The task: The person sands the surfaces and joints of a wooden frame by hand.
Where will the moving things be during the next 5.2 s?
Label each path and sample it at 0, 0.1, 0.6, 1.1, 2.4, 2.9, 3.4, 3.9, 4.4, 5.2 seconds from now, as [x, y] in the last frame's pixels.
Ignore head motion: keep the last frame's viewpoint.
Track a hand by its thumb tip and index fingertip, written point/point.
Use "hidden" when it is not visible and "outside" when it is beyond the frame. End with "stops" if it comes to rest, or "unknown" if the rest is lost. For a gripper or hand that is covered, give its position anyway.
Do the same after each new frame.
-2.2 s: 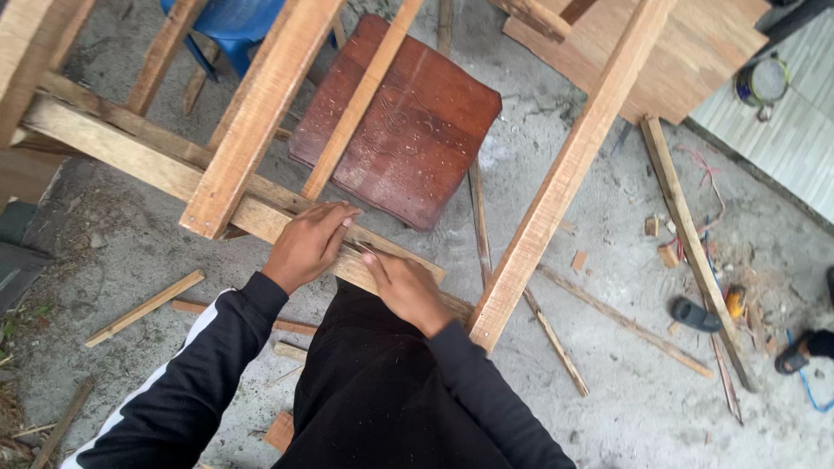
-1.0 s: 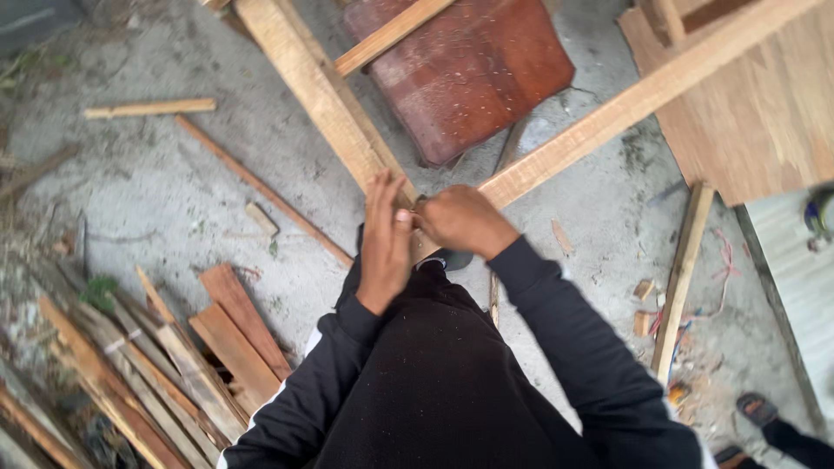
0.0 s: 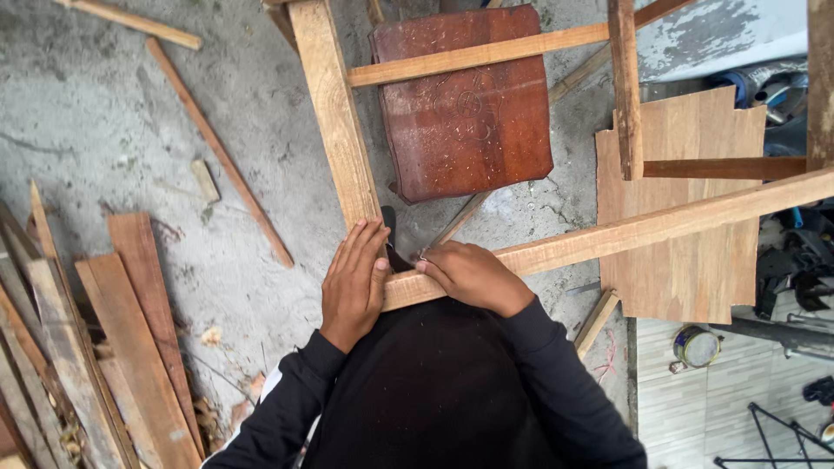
worn maroon and white sandpaper: [422, 257] [395, 259] [486, 251] [537, 260] [519, 250] [613, 221] [760, 196] [812, 175] outside outside
left hand: [383, 255]/[385, 228] [380, 254]/[384, 228] [457, 246]/[453, 228] [471, 233]/[461, 231] [473, 240]/[464, 241] [531, 231]/[519, 220] [709, 185]/[688, 170] [748, 186]/[737, 168] outside outside/[807, 145]
right hand: [415, 268]/[423, 269] [400, 280]/[401, 274] [510, 274]/[501, 262] [567, 296]/[555, 275] [498, 287]/[487, 254] [593, 247]/[582, 219] [739, 219]/[731, 190] [793, 193]/[778, 163] [830, 188]/[823, 160] outside

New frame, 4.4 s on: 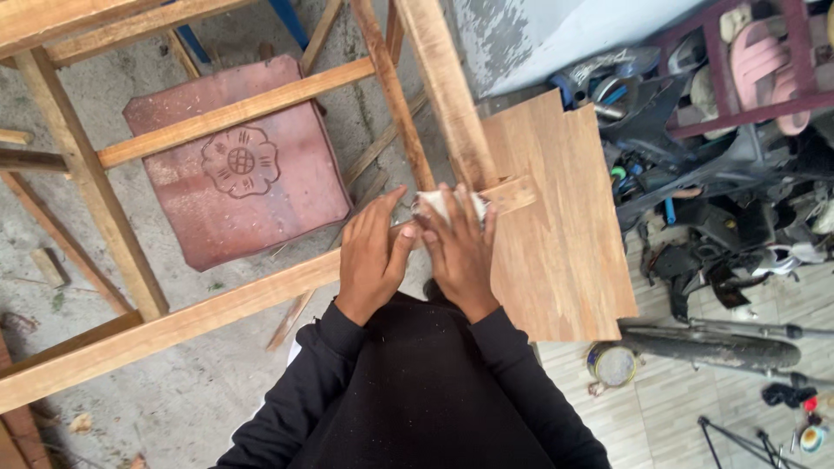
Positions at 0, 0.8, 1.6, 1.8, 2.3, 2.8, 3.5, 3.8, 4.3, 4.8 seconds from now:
worn maroon and white sandpaper: [447, 206] [495, 189] [458, 168] [449, 143] [427, 82] [429, 101] [421, 76] [415, 16] outside outside
left hand: [410, 227]/[401, 190] [424, 175]/[411, 184] [406, 165]/[402, 181] [407, 172]/[405, 197] [426, 118]/[408, 129] [429, 135]/[417, 150] [435, 124]/[444, 130] [409, 86]/[401, 98] outside outside
right hand: [426, 233]/[422, 201] [495, 218]/[477, 189] [476, 176]/[451, 171] [476, 187]/[465, 183] [438, 73]/[434, 80] [440, 89]/[437, 99] [430, 67]/[428, 82] [421, 4]/[412, 31] outside outside

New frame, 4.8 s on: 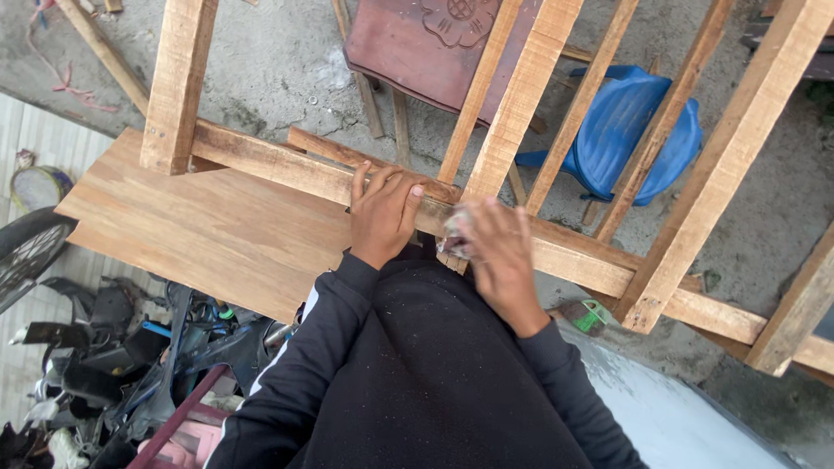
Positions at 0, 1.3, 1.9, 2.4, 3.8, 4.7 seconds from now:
worn maroon and white sandpaper: [457, 232] [508, 214] [546, 232] [619, 235] [546, 234] [551, 235]
left hand: [419, 185]/[423, 178] [424, 199]/[431, 177] [528, 246]/[529, 213] [541, 241]/[540, 228] [534, 234]/[528, 228] [535, 232]/[527, 230]
right hand: [470, 243]/[461, 218] [494, 242]/[506, 213] [538, 248]/[543, 228] [616, 267]/[620, 238] [551, 253]/[545, 236] [555, 254]/[550, 235]

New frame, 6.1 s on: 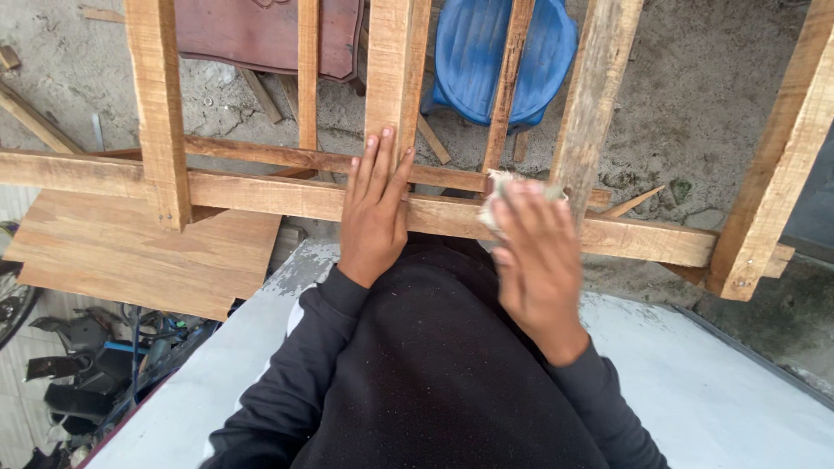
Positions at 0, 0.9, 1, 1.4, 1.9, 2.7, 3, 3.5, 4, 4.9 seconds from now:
worn maroon and white sandpaper: [508, 198] [444, 197] [433, 195] [377, 198] [366, 164] [365, 149] [369, 181] [372, 190] [360, 198] [361, 200]
left hand: [400, 191]/[410, 145] [402, 191]/[411, 151] [402, 192]/[408, 151] [302, 155]/[309, 141] [306, 152]/[310, 155] [310, 151]/[312, 159] stops
right hand: [495, 243]/[494, 201] [443, 207]/[444, 193] [441, 210]/[440, 196] [361, 237]/[352, 207] [359, 171]/[370, 160] [372, 184]/[369, 145] [367, 198]/[376, 178] [384, 262]/[371, 178] [367, 249]/[358, 201] [358, 219]/[349, 197]

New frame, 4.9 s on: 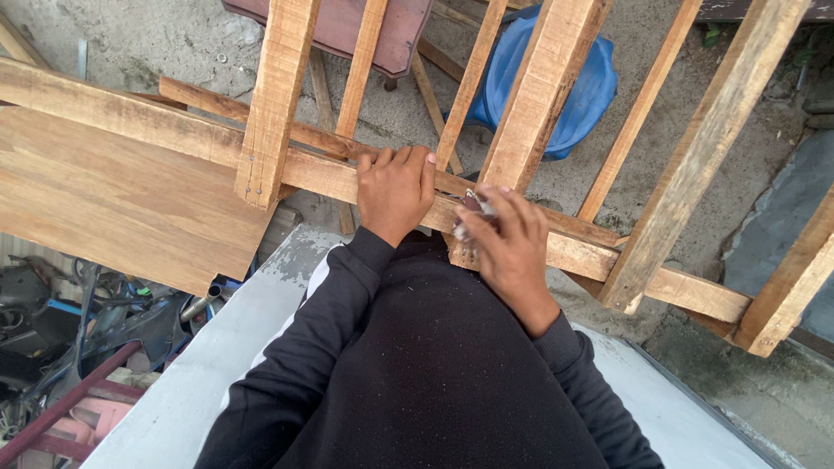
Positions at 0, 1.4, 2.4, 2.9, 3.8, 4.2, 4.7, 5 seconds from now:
worn maroon and white sandpaper: [472, 214] [483, 177] [467, 225] [458, 229] [547, 229] [590, 242] [651, 274] [686, 294]
left hand: [430, 156]/[423, 162] [431, 157]/[425, 163] [436, 163]/[429, 165] [439, 165]/[439, 162] [516, 208]/[537, 171] [561, 228]/[576, 196] [677, 258]/[695, 221] [677, 259]/[696, 219]
right hand: [462, 232]/[461, 209] [480, 192]/[507, 141] [467, 239]/[471, 189] [460, 237]/[458, 190] [540, 253]/[547, 220] [599, 258]/[601, 229] [655, 288]/[660, 258] [684, 294]/[692, 263]

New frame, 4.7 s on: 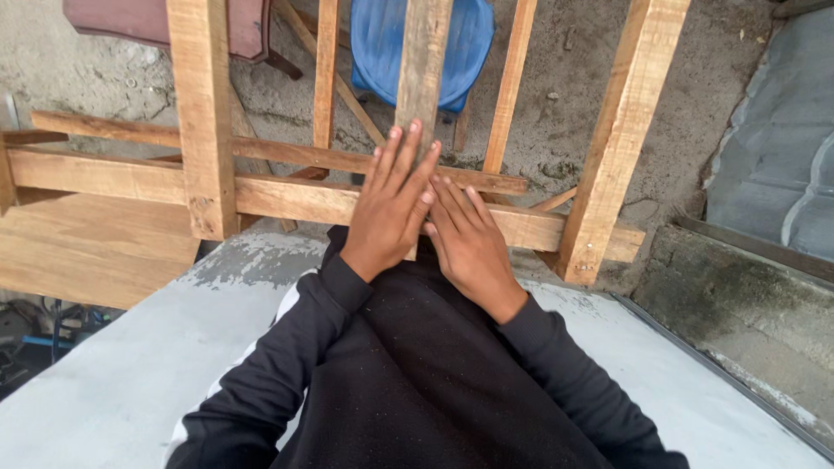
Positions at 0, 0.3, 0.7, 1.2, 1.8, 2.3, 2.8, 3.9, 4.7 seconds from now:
worn maroon and white sandpaper: [398, 213] [457, 228] [463, 208] [512, 216] [582, 228] [596, 225] [589, 231] [641, 82] [653, 48]
left hand: [429, 189]/[435, 142] [426, 190]/[430, 139] [423, 192]/[428, 142] [434, 191]/[440, 146] [593, 251]/[557, 209] [591, 243]/[552, 210] [579, 246]/[549, 218] [596, 110]/[562, 118] [626, 50]/[585, 56]
right hand: [430, 228]/[432, 193] [457, 229]/[455, 192] [473, 242]/[468, 209] [502, 230]/[505, 209] [591, 248]/[570, 217] [593, 228]/[583, 202] [596, 244]/[573, 217] [661, 86]/[629, 74] [659, 47]/[633, 44]

